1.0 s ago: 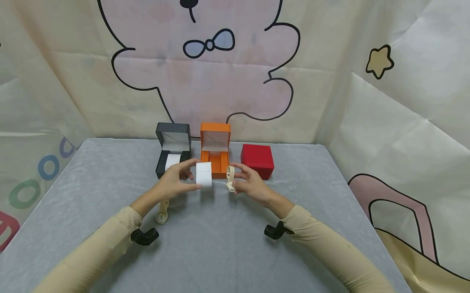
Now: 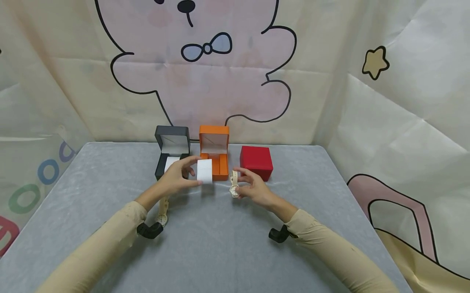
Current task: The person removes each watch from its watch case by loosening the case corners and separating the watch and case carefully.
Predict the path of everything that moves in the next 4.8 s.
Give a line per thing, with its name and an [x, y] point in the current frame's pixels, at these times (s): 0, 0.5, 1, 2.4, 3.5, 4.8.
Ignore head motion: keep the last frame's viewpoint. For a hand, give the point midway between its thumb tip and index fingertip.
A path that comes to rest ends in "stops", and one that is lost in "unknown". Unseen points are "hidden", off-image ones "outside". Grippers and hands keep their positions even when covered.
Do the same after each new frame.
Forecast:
white watch cushion: [205, 171] [208, 167] [209, 165] stops
cream watch with round face: [234, 185] [236, 188] [236, 190] [230, 202] [216, 206] [215, 205]
left hand: [204, 170] [208, 166] [210, 163] stops
right hand: [237, 179] [238, 183] [239, 185] [233, 198] [219, 203] [216, 201]

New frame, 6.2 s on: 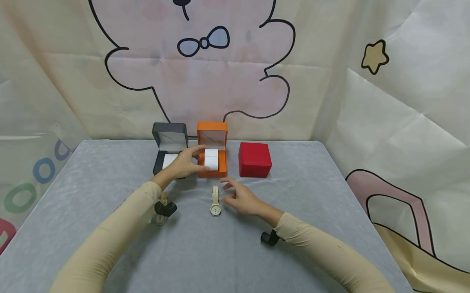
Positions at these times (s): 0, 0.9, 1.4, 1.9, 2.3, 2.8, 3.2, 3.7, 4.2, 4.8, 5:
left hand: [211, 158] [211, 156] [213, 156] [212, 158] [213, 159] [213, 160] [212, 160] [213, 159] [214, 155] [221, 150] [225, 150]
right hand: [223, 191] [234, 186] [236, 186] [236, 186] [235, 186] [235, 186] [235, 187] [236, 186] [242, 183] [256, 179] [261, 178]

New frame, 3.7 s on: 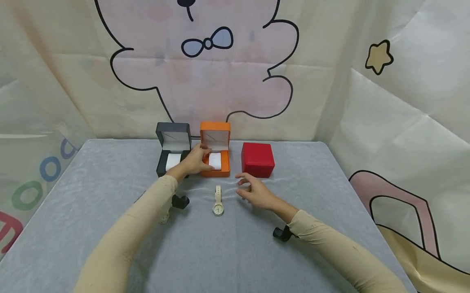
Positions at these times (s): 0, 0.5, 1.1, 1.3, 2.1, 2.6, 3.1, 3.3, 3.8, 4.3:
left hand: [216, 158] [217, 154] [224, 150] [228, 150] [244, 151] [251, 151] [256, 154] [256, 155] stops
right hand: [239, 185] [245, 183] [258, 179] [264, 178] [282, 167] [275, 166] [274, 166] [273, 166] [269, 167] [269, 167]

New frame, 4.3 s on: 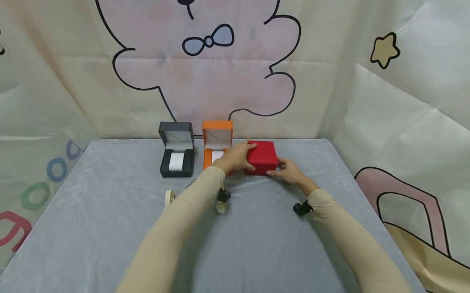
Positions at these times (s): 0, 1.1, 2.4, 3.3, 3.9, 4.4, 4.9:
left hand: [260, 156] [260, 153] [260, 136] [256, 127] [256, 128] [253, 132] [251, 136]

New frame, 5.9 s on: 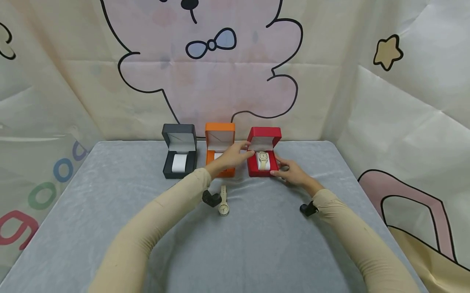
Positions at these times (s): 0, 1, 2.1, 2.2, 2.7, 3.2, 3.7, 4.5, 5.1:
left hand: [257, 148] [268, 158] [267, 160] [267, 159] [267, 160] [268, 160] stops

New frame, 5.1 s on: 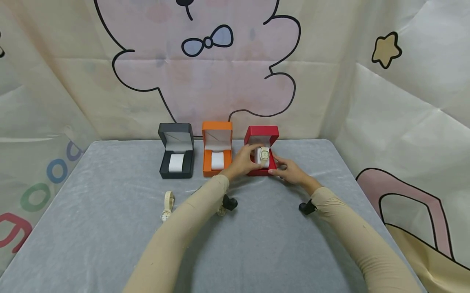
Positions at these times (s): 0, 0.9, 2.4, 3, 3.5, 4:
cream square-faced watch on white cushion: [263, 157] [263, 153] [262, 160] [258, 160] [255, 161] [255, 163]
left hand: [268, 156] [267, 152] [266, 158] [261, 157] [258, 158] [256, 160]

